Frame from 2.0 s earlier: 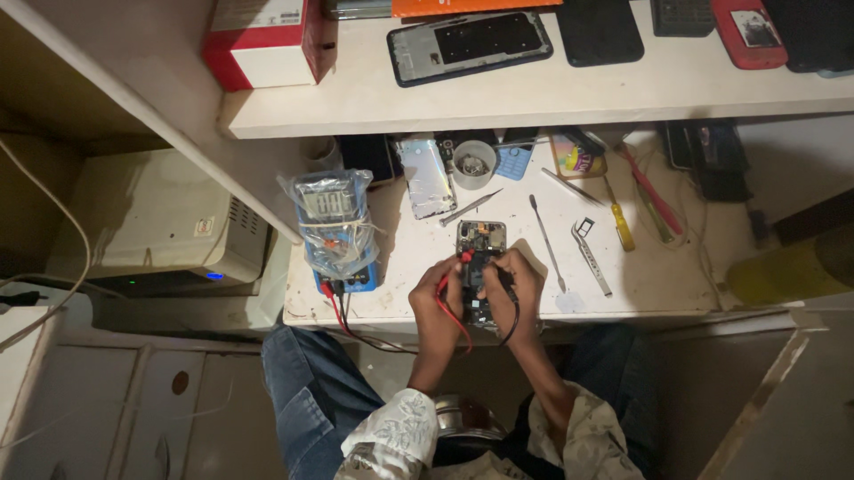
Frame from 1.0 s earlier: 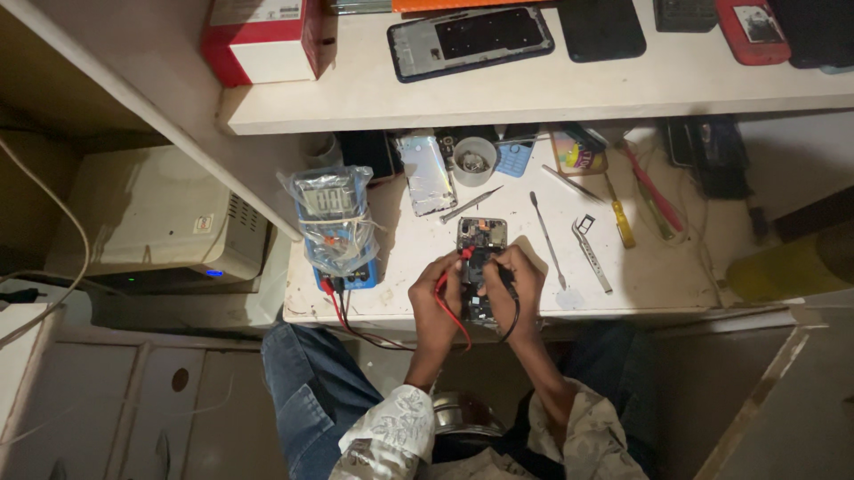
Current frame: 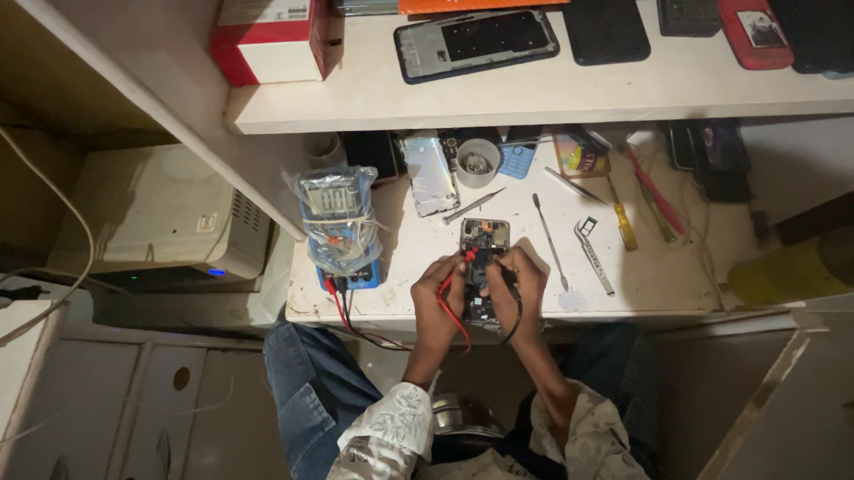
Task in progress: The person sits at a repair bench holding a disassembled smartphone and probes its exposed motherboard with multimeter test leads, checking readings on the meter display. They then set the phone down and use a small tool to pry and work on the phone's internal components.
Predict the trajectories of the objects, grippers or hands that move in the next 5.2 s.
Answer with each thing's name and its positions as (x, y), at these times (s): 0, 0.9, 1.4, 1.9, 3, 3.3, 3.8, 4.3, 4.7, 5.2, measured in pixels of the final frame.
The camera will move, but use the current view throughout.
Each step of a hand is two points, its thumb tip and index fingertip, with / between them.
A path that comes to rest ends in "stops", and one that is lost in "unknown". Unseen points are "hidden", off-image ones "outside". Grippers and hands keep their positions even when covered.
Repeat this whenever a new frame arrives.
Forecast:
red multimeter probe: (458, 268) (463, 266) (461, 268) (463, 267) (427, 252) (432, 261) stops
black multimeter probe: (506, 275) (506, 274) (507, 276) (507, 274) (507, 256) (507, 258) (481, 263) (437, 265) (441, 269) (453, 279)
left hand: (458, 268)/(462, 257) (464, 273)/(465, 257) (462, 276)/(463, 257) (461, 280)/(464, 258) (422, 294)/(430, 247) (427, 300)/(432, 258) (473, 345)/(461, 316) (429, 329)/(439, 342) (432, 329)/(420, 309) (437, 305)/(433, 313)
right hand: (490, 262)/(494, 272) (491, 263)/(496, 268) (491, 262)/(495, 269) (490, 262)/(496, 272) (492, 258)/(497, 240) (494, 260)/(498, 235) (481, 292)/(472, 252) (469, 307)/(453, 265) (488, 358)/(482, 324) (478, 375)/(473, 348)

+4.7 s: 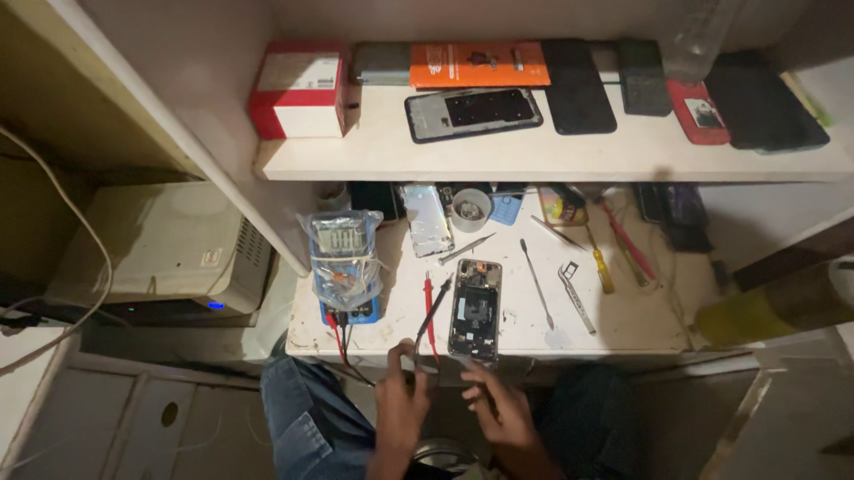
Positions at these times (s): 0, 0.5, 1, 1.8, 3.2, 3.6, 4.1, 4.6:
left hand: (422, 367)/(411, 347) (428, 343)/(424, 352) (433, 330)/(424, 337) (481, 327)/(470, 303) (350, 279)/(347, 291) (346, 276)/(348, 295) (337, 313)/(348, 280) (337, 312)/(340, 281)
right hand: (477, 397)/(471, 363) (467, 415)/(462, 388) (470, 407)/(463, 386) (510, 354)/(507, 347) (473, 395)/(478, 377) (468, 400)/(474, 382) (477, 403)/(480, 383) (471, 406)/(472, 385)

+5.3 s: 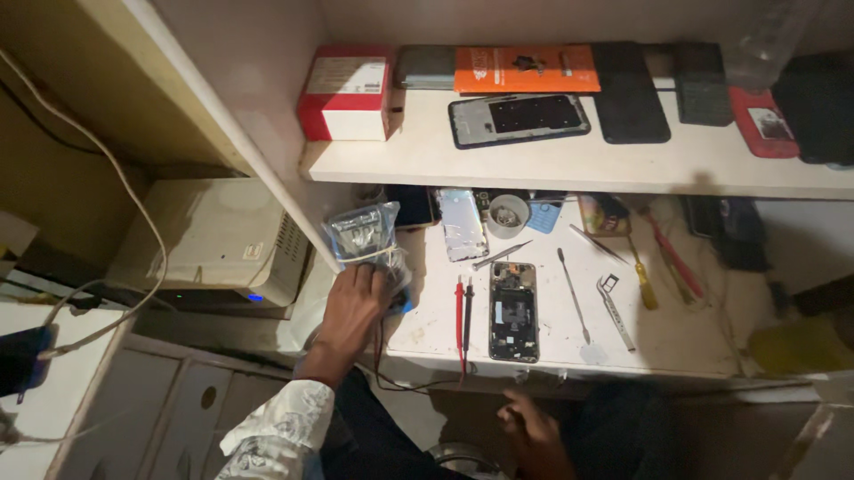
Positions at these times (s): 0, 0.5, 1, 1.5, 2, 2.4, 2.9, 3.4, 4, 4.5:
left hand: (380, 296)/(379, 276) (392, 291)/(385, 269) (389, 283)/(374, 273) (386, 282)/(371, 274) (383, 274)/(369, 283) (387, 295)/(366, 291) (380, 286)/(374, 295) (383, 283)/(374, 278) (387, 272)/(369, 271) (384, 279)/(370, 270)
right hand: (502, 407)/(502, 385) (506, 417)/(511, 384) (516, 414)/(519, 381) (507, 417)/(508, 386) (503, 419)/(507, 389) (508, 418)/(509, 388) (509, 420)/(508, 393) stops

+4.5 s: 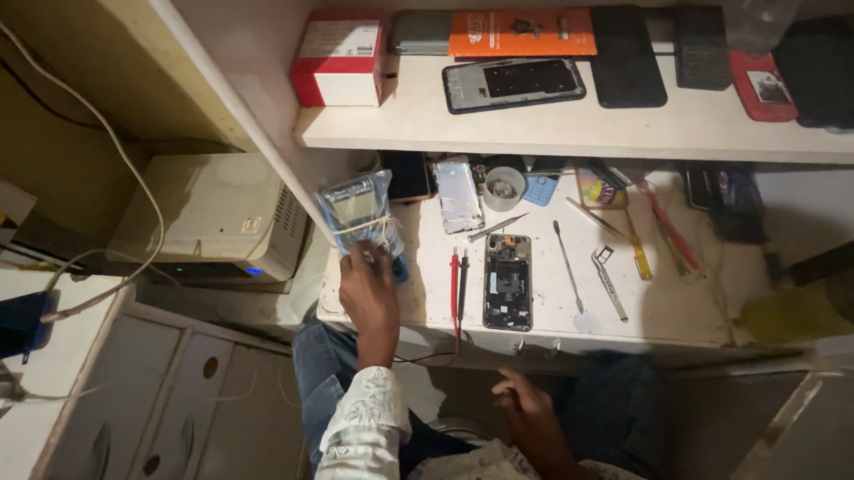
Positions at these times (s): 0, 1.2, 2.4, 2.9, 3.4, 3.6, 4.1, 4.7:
left hand: (382, 255)/(369, 245) (502, 348)/(493, 303) (511, 358)/(511, 307) (511, 356)/(510, 304) (507, 354)/(509, 304) (508, 353)/(509, 302) (503, 353)/(506, 302) (485, 348)/(509, 306)
right hand: (505, 393)/(500, 371) (497, 390)/(491, 367) (530, 268)/(509, 236) (526, 264)/(507, 235) (521, 254)/(506, 234) (520, 255)/(506, 234) (513, 253)/(503, 240) (550, 267)/(549, 246)

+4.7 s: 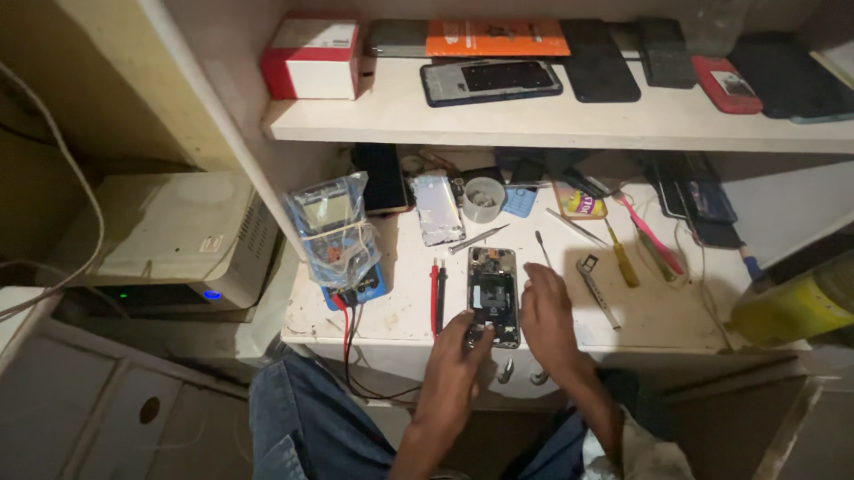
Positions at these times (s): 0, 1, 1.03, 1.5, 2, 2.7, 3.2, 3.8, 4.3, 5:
red multimeter probe: (434, 292) (431, 286) (431, 287) (423, 292) (387, 291) stops
black multimeter probe: (440, 295) (439, 286) (439, 287) (431, 292) (394, 291) stops
left hand: (468, 378)/(493, 330) (438, 324)/(436, 298) (439, 324)/(435, 298) (432, 328)/(426, 308) (393, 328)/(390, 302) (393, 320)/(386, 306) (481, 343)/(463, 313) (497, 358)/(482, 317) (501, 363)/(478, 301) (487, 357)/(472, 302)
right hand: (532, 287)/(529, 266) (523, 294)/(521, 285) stops

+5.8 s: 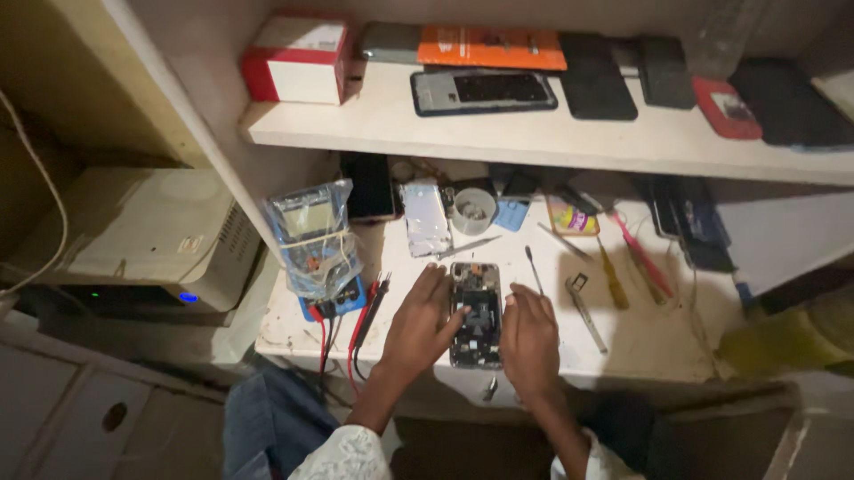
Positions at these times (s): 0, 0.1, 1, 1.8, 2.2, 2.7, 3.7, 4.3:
metal spudger pry tool: (540, 291) (540, 291) (540, 291) (535, 304) (548, 310) (555, 324) (543, 306) (560, 330)
left hand: (464, 308)/(447, 274) (462, 310)/(447, 278) (451, 313)/(444, 279) (456, 322)/(445, 285) (462, 325)/(450, 289) stops
right hand: (514, 302)/(509, 295) (512, 302)/(510, 295) (496, 308)/(500, 302) (531, 299)/(535, 296) (557, 319)/(553, 312) (550, 336)/(551, 330) (530, 321)/(530, 320) (579, 352)/(555, 343)

